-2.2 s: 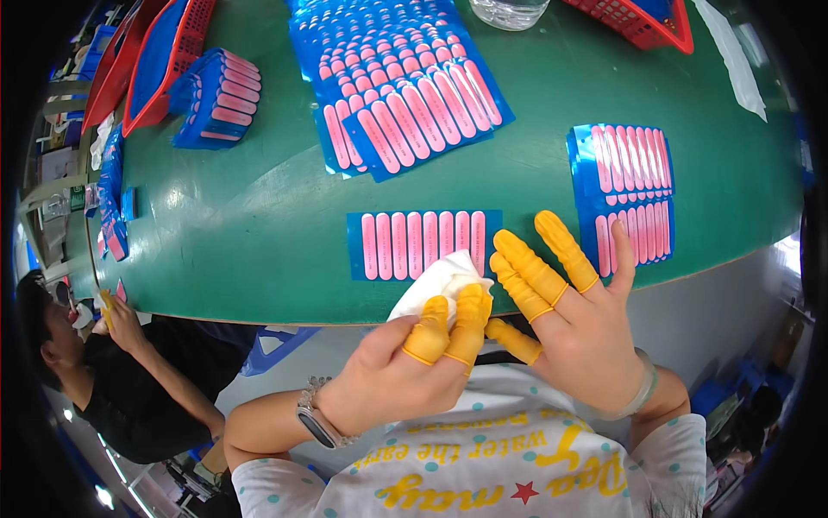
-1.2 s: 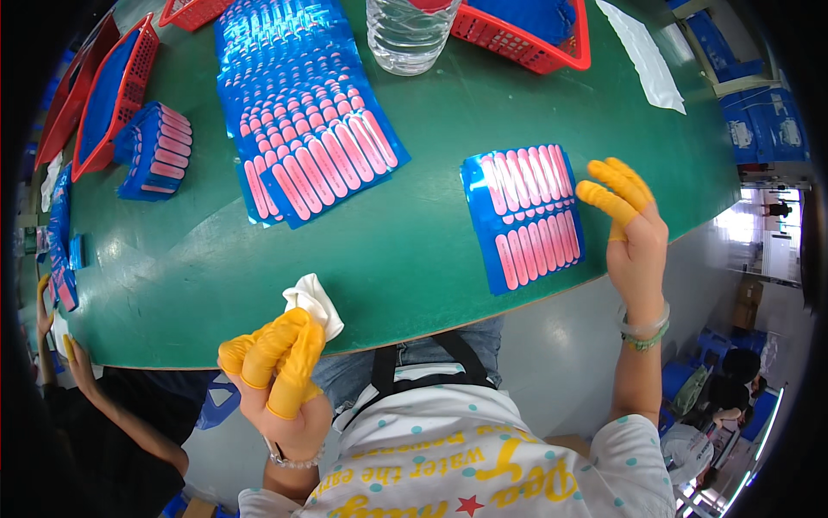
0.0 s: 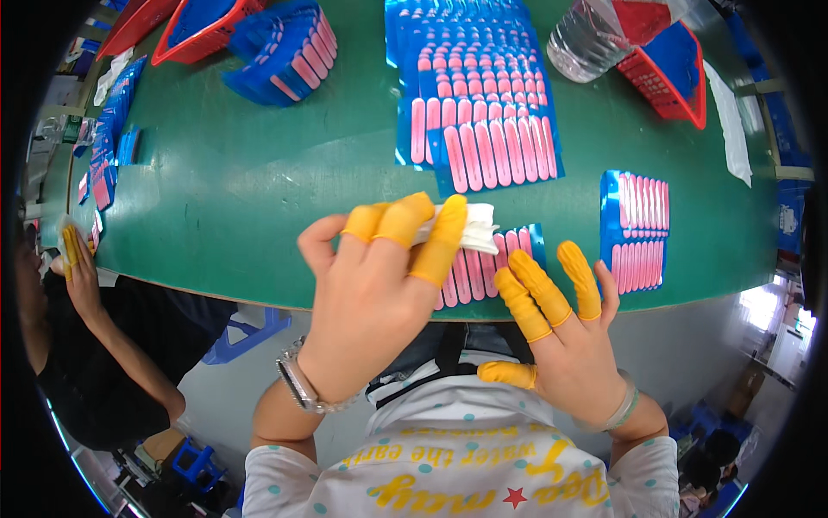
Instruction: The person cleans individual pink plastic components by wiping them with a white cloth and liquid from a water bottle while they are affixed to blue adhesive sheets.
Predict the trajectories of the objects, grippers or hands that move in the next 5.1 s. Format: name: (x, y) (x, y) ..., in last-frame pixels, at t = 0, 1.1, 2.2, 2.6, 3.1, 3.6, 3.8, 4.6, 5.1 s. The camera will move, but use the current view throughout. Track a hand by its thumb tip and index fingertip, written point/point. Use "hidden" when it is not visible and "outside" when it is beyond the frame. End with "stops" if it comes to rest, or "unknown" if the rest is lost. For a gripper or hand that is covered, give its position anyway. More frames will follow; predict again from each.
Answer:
white cloth: (466, 228) (430, 305) (460, 271) (471, 291) (469, 285) (477, 291) (504, 223) (496, 347) (352, 299)
blue sheet of pink strips: (481, 268) (471, 266) (469, 265) (468, 263) (466, 268) (465, 264) (464, 260) (466, 298) (483, 304)
left hand: (420, 258)/(444, 214) (409, 342)/(441, 310) (446, 320)/(484, 280) (467, 335)/(490, 298) (460, 330)/(487, 294) (459, 342)/(501, 311) (484, 279)/(523, 244) (469, 389)/(514, 368) (326, 337)/(347, 312)
right hand: (484, 365)/(503, 281) (474, 359)/(497, 281) (505, 339)/(523, 274) (512, 333)/(524, 270) (517, 343)/(536, 273) (517, 337)/(534, 279) (516, 335)/(534, 280) (529, 332)/(537, 273) (546, 345)/(525, 316)

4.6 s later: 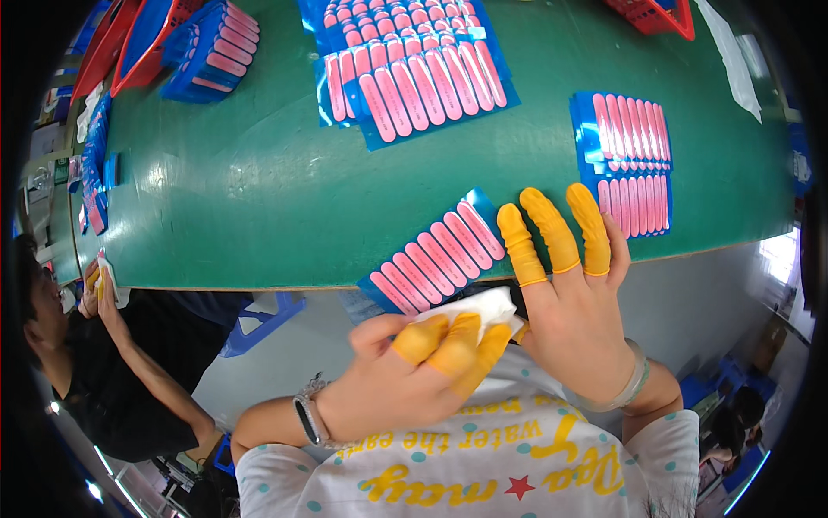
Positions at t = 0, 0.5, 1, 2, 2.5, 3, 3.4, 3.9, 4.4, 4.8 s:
white cloth: (476, 311) (311, 270) (342, 184) (427, 253) (437, 185) (426, 246) (445, 142) (439, 164) (452, 212) (458, 247)
blue sheet of pink strips: (435, 256) (453, 262) (619, 126) (636, 127) stops
blue sheet of pink strips: (433, 89) (433, 89) (433, 89) (445, 195) stops
left hand: (450, 359)/(496, 335) (292, 312)/(303, 283) (318, 224)/(327, 189) (410, 304)/(441, 272) (408, 251)/(443, 207) (404, 303)/(441, 263) (418, 203)/(455, 162) (417, 235)/(438, 183) (435, 274)/(469, 230) (441, 299)/(470, 265)
right hand: (516, 292)/(514, 221) (536, 306)/(504, 273) (682, 199)/(666, 151) (463, 330)/(482, 225) (468, 324)/(484, 232) (485, 314)/(490, 228) (482, 302)/(500, 224) (491, 298)/(502, 231) (512, 284)/(523, 211) (514, 283)/(529, 213)

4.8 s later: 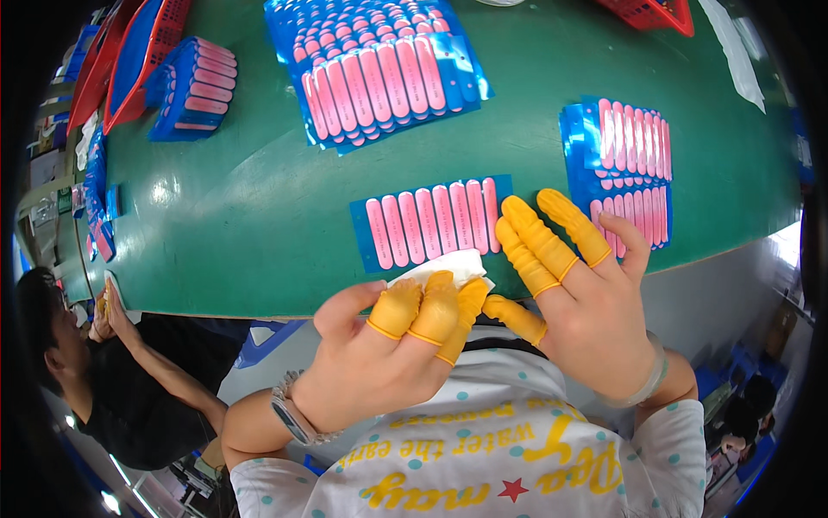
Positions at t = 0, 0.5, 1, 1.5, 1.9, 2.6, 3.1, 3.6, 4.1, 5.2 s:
white cloth: (446, 272) (453, 254) (453, 246) (479, 165) (466, 265) (290, 231) (289, 225) (315, 228) (381, 269) (371, 272)
blue sheet of pink strips: (432, 223) (428, 217) (429, 214) (440, 213) (428, 218) (461, 260) (628, 147) stops
blue sheet of pink strips: (374, 87) (374, 87) (374, 87) (374, 87) (374, 87) (374, 87) (374, 87) (392, 110) (401, 260) (400, 259)
left hand: (433, 322)/(458, 290) (435, 311)/(474, 270) (436, 305)/(471, 263) (458, 227)/(495, 186) (442, 321)/(470, 290) (273, 266)/(261, 239) (276, 270)/(265, 231) (305, 272)/(298, 234) (390, 321)/(404, 283) (365, 307)/(383, 273)
right hand: (504, 303)/(516, 235) (503, 304)/(510, 234) (514, 297)/(518, 232) (503, 306)/(520, 238) (505, 311)/(519, 231) (536, 326)/(496, 307) (694, 206)/(677, 181) (438, 256)/(416, 137) (444, 348)/(428, 255) (445, 342)/(433, 262)

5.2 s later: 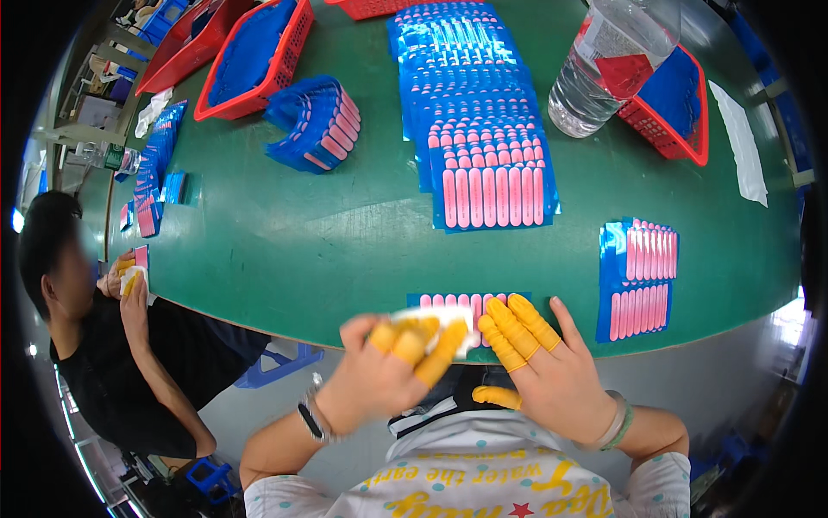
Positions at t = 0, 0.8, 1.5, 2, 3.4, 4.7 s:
white cloth: (437, 326) (434, 350) (412, 351) (461, 347) (499, 271) (334, 266)
left hand: (424, 355)/(449, 329) (429, 379)/(451, 358) (407, 375)/(424, 356) (451, 378)/(474, 350) (485, 326)/(515, 300) (314, 295)/(321, 269)
right hand: (487, 392)/(492, 326) (486, 395)/(492, 329) (498, 386)/(510, 322) (503, 381)/(512, 329) (509, 378)/(525, 330) (526, 377)/(521, 346)

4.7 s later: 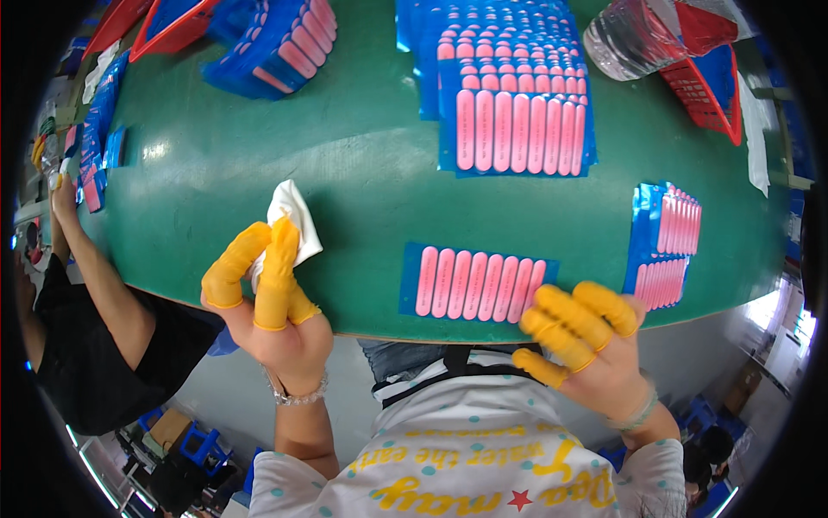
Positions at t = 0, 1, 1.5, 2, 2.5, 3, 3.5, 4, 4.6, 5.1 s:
white cloth: (291, 227) (566, 353) (668, 256) (659, 234) (534, 233) (380, 173) (472, 190) (464, 221) (406, 170) (380, 50)
clear plastic water bottle: (653, 32) (653, 32) (653, 32) (653, 32) (653, 32) (684, 16) (672, 79) (673, 94) (660, 114) (631, 103)
blue sheet of pink strips: (480, 285) (669, 232) stops
left hand: (269, 267)/(274, 234) (527, 355)/(560, 346) (646, 262)/(675, 229) (637, 242)/(662, 204) (500, 261)/(494, 178) (353, 212)/(364, 136) (457, 242)/(435, 134) (453, 258)/(439, 192) (396, 213)/(366, 126) (367, 123)/(319, 27)
right hand: (532, 352)/(531, 320) (680, 244)/(706, 190) (753, 214)/(732, 171) (701, 241)/(711, 178) (690, 164)/(725, 62) (645, 51)/outside (678, 127)/(714, 16) (708, 129)/(737, 35) (697, 136)/(704, 52) (646, 142)/(676, 51)

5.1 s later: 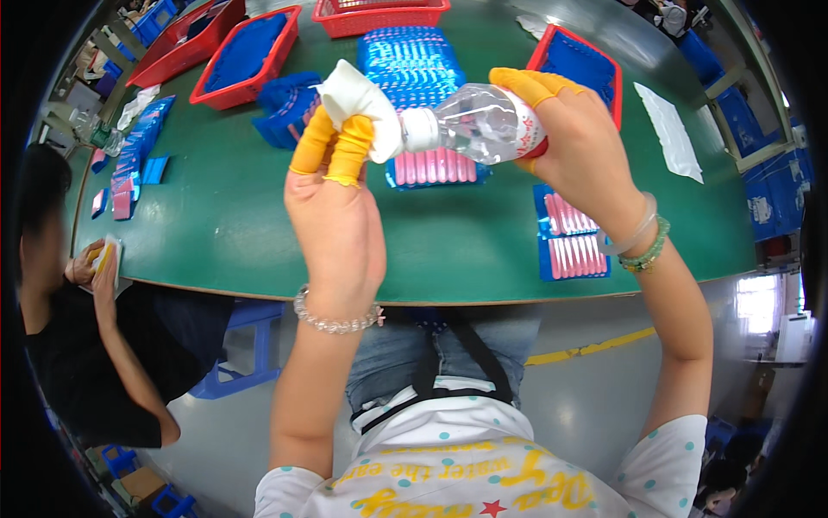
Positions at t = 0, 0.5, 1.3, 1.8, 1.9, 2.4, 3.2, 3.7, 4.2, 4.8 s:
white cloth: (361, 109) (354, 178) (394, 224) (432, 243) (433, 222) (414, 275) (406, 282) (458, 219) (440, 264) (445, 265)
clear plastic water bottle: (498, 124) (549, 59) (520, 97) stops
blue sheet of pink strips: (436, 166) (436, 166) (436, 245) (433, 256) (433, 255) (429, 253) (434, 256) (433, 254) (423, 253) (426, 248)
left hand: (355, 132)/(340, 100) (344, 191)/(338, 159) (368, 255)/(389, 219) (418, 284)/(441, 260) (417, 274)/(441, 251) (409, 304)/(436, 284) (395, 306)/(415, 289) (438, 265)/(463, 242) (430, 298)/(454, 273) (439, 305)/(462, 282)
right hand: (517, 145)/(500, 81) (520, 71)/(536, 36) (469, 331)/(472, 258) (469, 334)/(470, 274) (469, 331)/(470, 274) (467, 323)/(468, 271) (470, 327)/(467, 269) (491, 320)/(495, 272) (485, 329)/(488, 275) (484, 328)/(488, 274)

